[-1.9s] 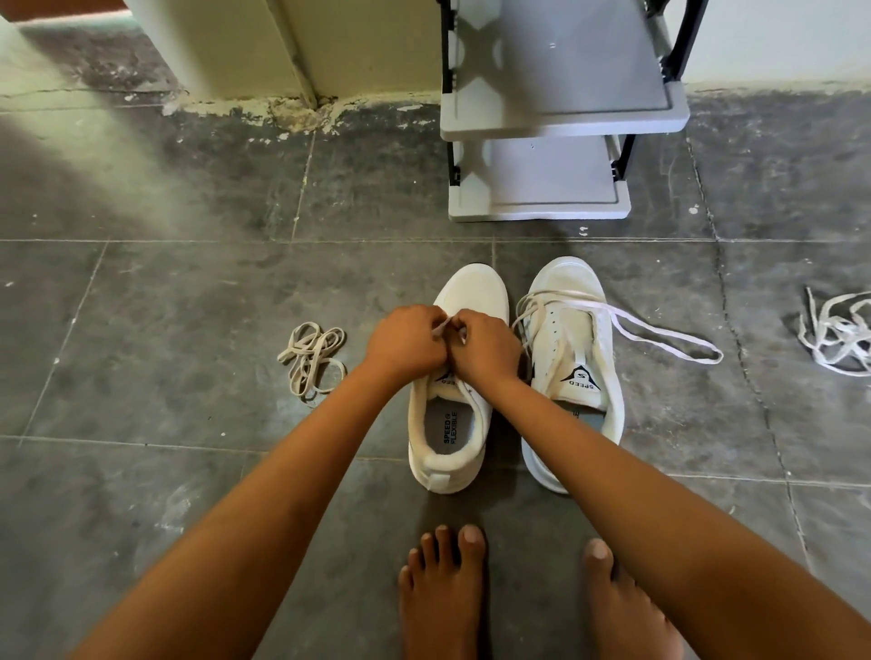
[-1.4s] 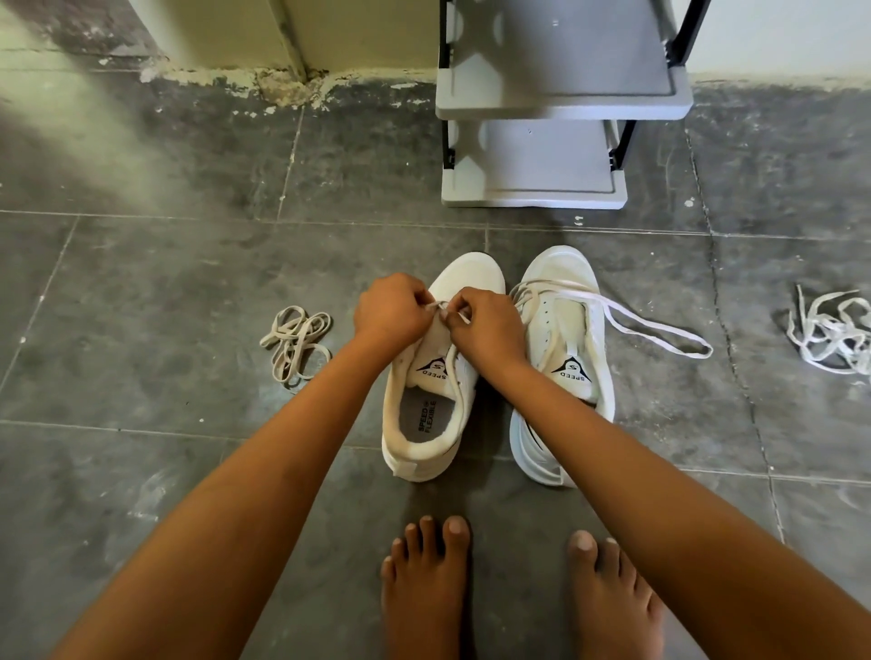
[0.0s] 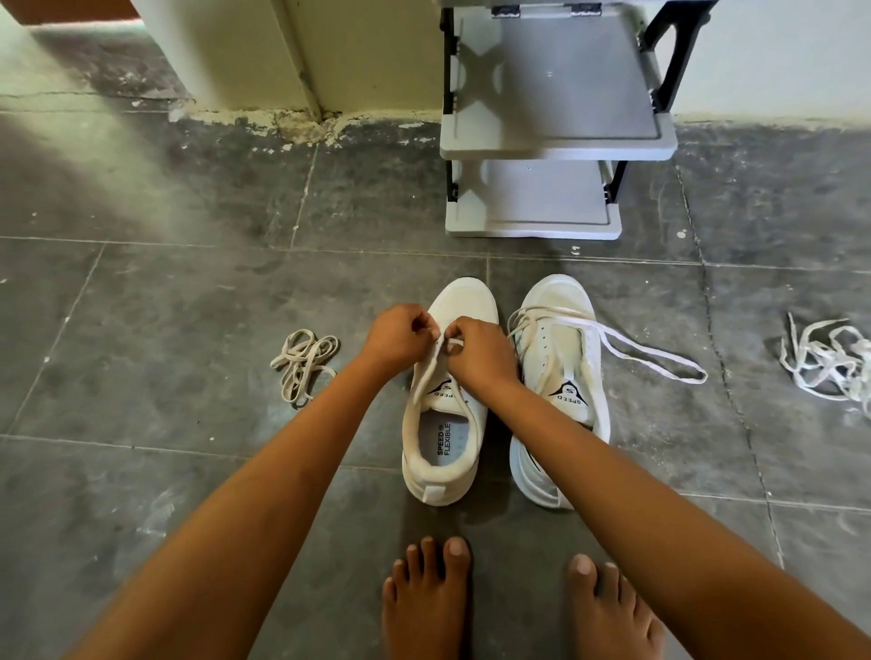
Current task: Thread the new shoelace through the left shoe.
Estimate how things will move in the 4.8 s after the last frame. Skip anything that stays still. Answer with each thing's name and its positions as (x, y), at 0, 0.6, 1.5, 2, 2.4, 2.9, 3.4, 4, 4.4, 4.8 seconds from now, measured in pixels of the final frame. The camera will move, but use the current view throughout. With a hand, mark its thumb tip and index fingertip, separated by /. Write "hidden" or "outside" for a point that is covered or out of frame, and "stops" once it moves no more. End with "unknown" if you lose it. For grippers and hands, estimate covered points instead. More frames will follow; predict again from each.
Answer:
white shoelace: (558, 316) (557, 314) (558, 321) (453, 329) (453, 331) (454, 333) (457, 333) (470, 237) (473, 215) (433, 323)
left hand: (427, 331)/(434, 336) (430, 334)/(435, 334) (432, 324)/(417, 338) (439, 387)/(427, 359) (407, 253)/(415, 275) (428, 328)/(421, 346) (415, 338)/(408, 332) (465, 260)/(471, 237) (423, 239)/(425, 236) (447, 222)/(456, 229)
right hand: (448, 345)/(445, 331) (450, 347)/(457, 321) (436, 367)/(465, 306) (434, 369)/(468, 309) (437, 368)/(468, 311) (436, 368)/(467, 312) (510, 334)/(497, 318) (486, 235)/(490, 236) (543, 204)/(542, 199) (477, 263)/(477, 203)

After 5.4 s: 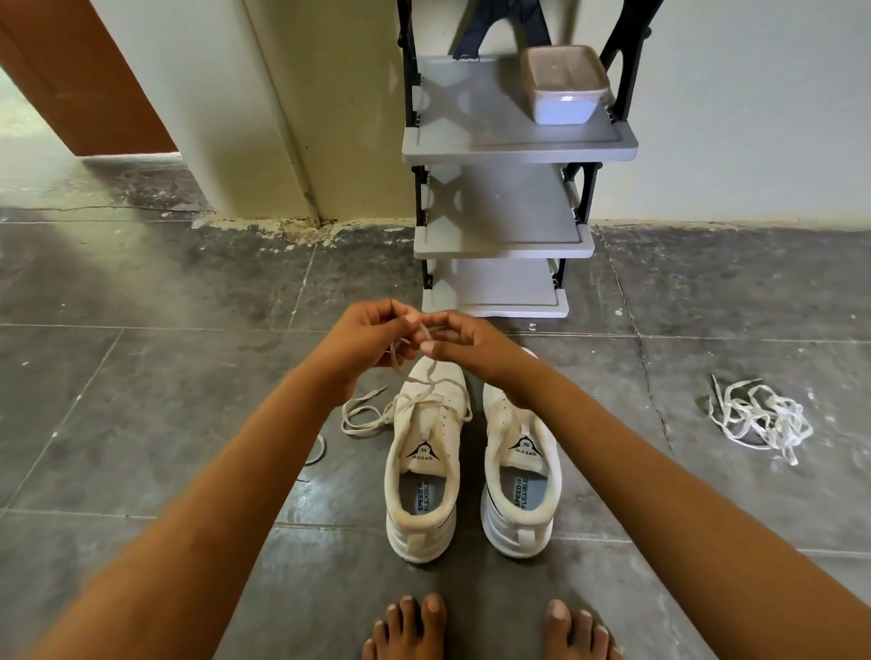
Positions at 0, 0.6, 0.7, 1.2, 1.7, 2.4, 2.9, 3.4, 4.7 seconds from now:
white shoelace: (408, 381) (381, 413) (389, 417) (427, 398) (431, 424) (445, 418) (449, 417) (439, 418) (434, 412)
left hand: (413, 317)/(424, 325) (322, 334)/(330, 331) (344, 357)/(354, 354) (411, 387)/(425, 382) (434, 380)/(441, 381) (433, 393)/(440, 394) (431, 398)/(438, 399) (433, 406)/(441, 404) (428, 419)/(419, 402)
right hand: (421, 347)/(414, 331) (492, 344)/(477, 345) (480, 350)/(467, 352) (465, 397)/(459, 379) (446, 384)/(454, 356) (462, 402)/(455, 398) (456, 406)/(454, 397) (440, 410)/(454, 402) (457, 395)/(459, 400)

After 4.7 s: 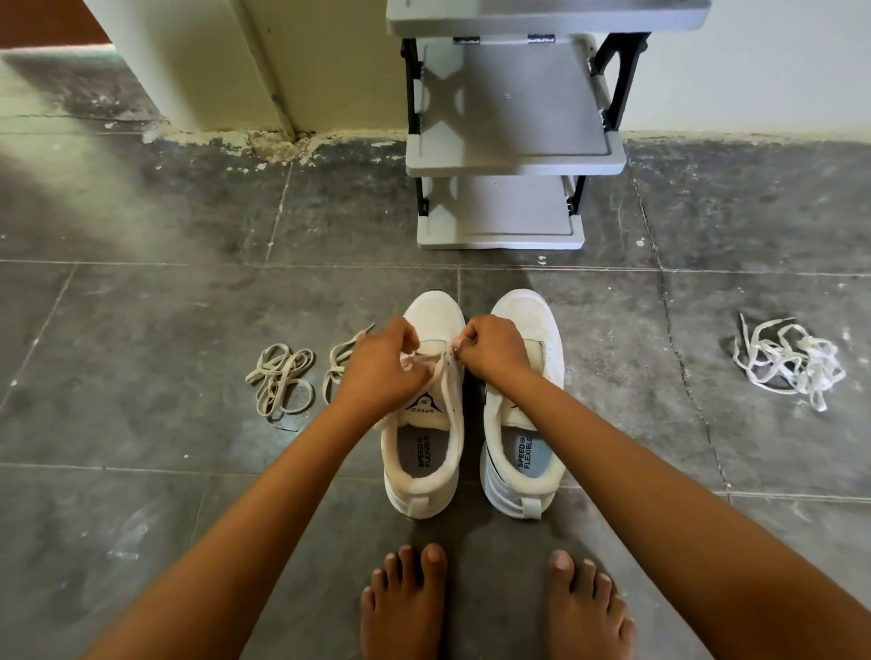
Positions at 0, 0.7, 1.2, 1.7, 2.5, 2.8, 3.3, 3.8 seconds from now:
white shoelace: (433, 359) (432, 361) (479, 288) (435, 357) (463, 335) (461, 326) (392, 354) (427, 345)
white sneaker: (425, 406) (415, 449) (392, 470) (389, 516) hidden hidden hidden hidden
left hand: (425, 367)/(416, 348) (405, 379)/(395, 383) (408, 379)/(397, 390) (416, 426)/(403, 377) (416, 393)/(409, 369) (391, 372)/(386, 363) (324, 341)/(337, 339) (357, 334)/(356, 337)
right hand: (459, 339)/(460, 345) (460, 343)/(473, 341) (563, 132)/(559, 151) (468, 346)/(475, 350) (482, 239)/(472, 255) (486, 224)/(476, 240) (437, 331)/(451, 333) (449, 299)/(454, 307)

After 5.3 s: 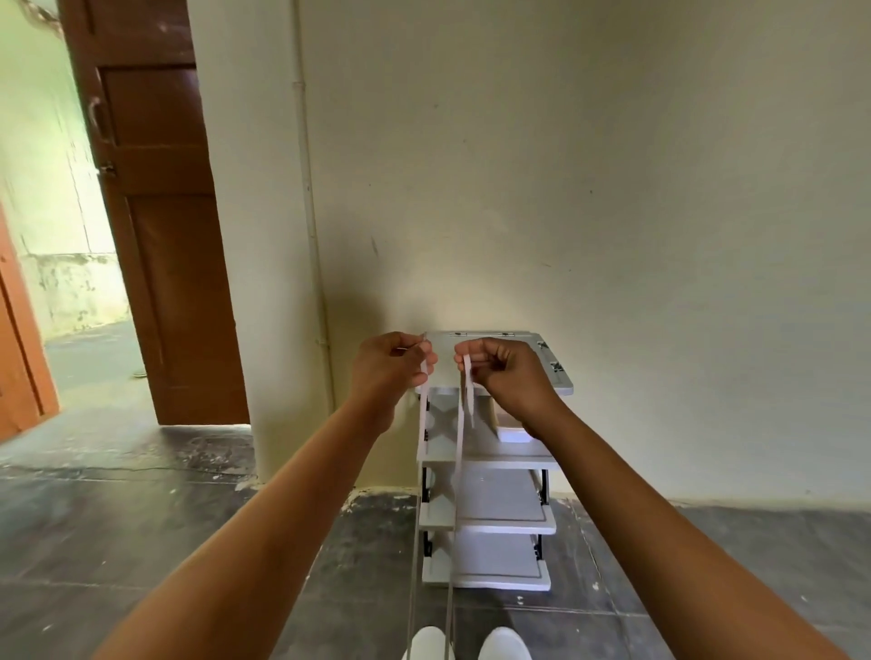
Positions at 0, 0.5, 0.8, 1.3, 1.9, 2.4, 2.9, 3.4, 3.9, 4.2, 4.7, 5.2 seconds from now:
white shoelace: (456, 476) (452, 455) (447, 440) (443, 466) outside outside outside outside outside outside outside outside
white sneaker: (430, 645) (430, 645) (430, 645) (430, 645) (430, 645) outside outside outside outside outside outside outside
left hand: (425, 343)/(429, 344) (431, 339)/(430, 335) (432, 329)/(433, 329) (414, 342)/(417, 345) (415, 583)/(412, 589) outside outside outside outside outside/(383, 657) outside (400, 608)/(402, 631)
right hand: (483, 371)/(457, 353) (457, 322)/(448, 323) (443, 301)/(442, 314) (444, 326)/(436, 342) (462, 596)/(473, 614) outside outside outside outside outside (451, 659)/outside (453, 588)/(449, 591)

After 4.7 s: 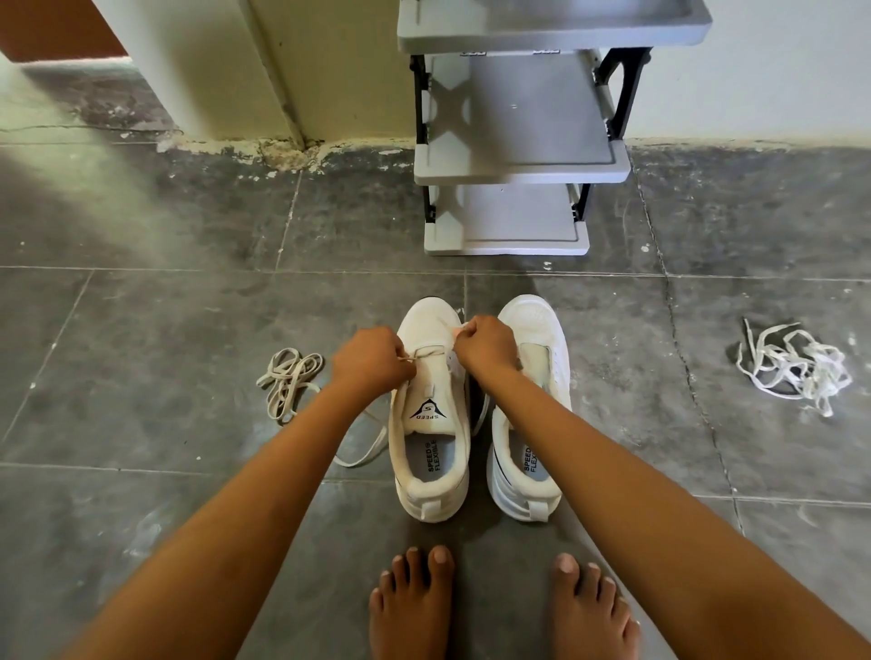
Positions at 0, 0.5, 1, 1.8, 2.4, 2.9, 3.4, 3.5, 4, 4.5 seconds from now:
white shoelace: (429, 351) (414, 345) (534, 110) hidden hidden (359, 9) (403, 351) (406, 352) (396, 362) (428, 356)
left hand: (406, 364)/(398, 370) (393, 284)/(398, 310) outside unknown
right hand: (465, 330)/(462, 334) (472, 257)/(464, 261) outside unknown

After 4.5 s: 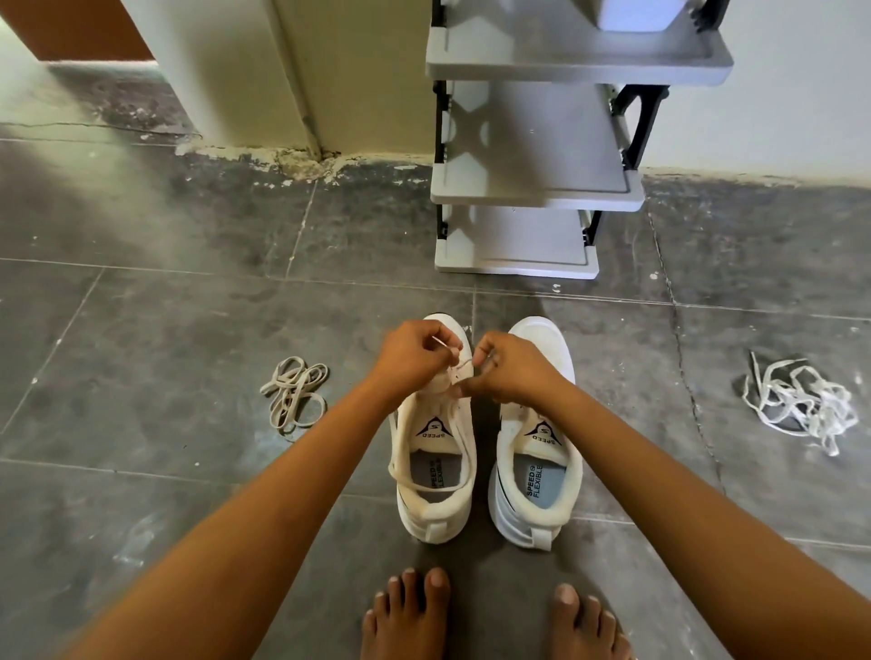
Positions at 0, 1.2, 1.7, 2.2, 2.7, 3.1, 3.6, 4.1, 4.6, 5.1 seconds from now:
white shoelace: (435, 374) (407, 423) (426, 396) (414, 414) (429, 403) (451, 374) (471, 356) (444, 369) (444, 371) (456, 368)
left hand: (454, 350)/(459, 349) (439, 366)/(442, 369) (427, 355)/(433, 354) (431, 367)/(437, 369) (441, 378)/(453, 381) (440, 374)/(447, 356) (431, 396)/(415, 380) (417, 394)/(408, 397) (418, 396)/(407, 398) (413, 391)/(404, 394)
right hand: (448, 391)/(470, 365) (450, 398)/(433, 403) (440, 391)/(454, 361) (442, 390)/(445, 358) (444, 388)/(460, 365) (462, 374)/(462, 376) (561, 245)/(554, 245) (466, 364)/(469, 364) (473, 336)/(480, 334) (510, 322)/(501, 324)

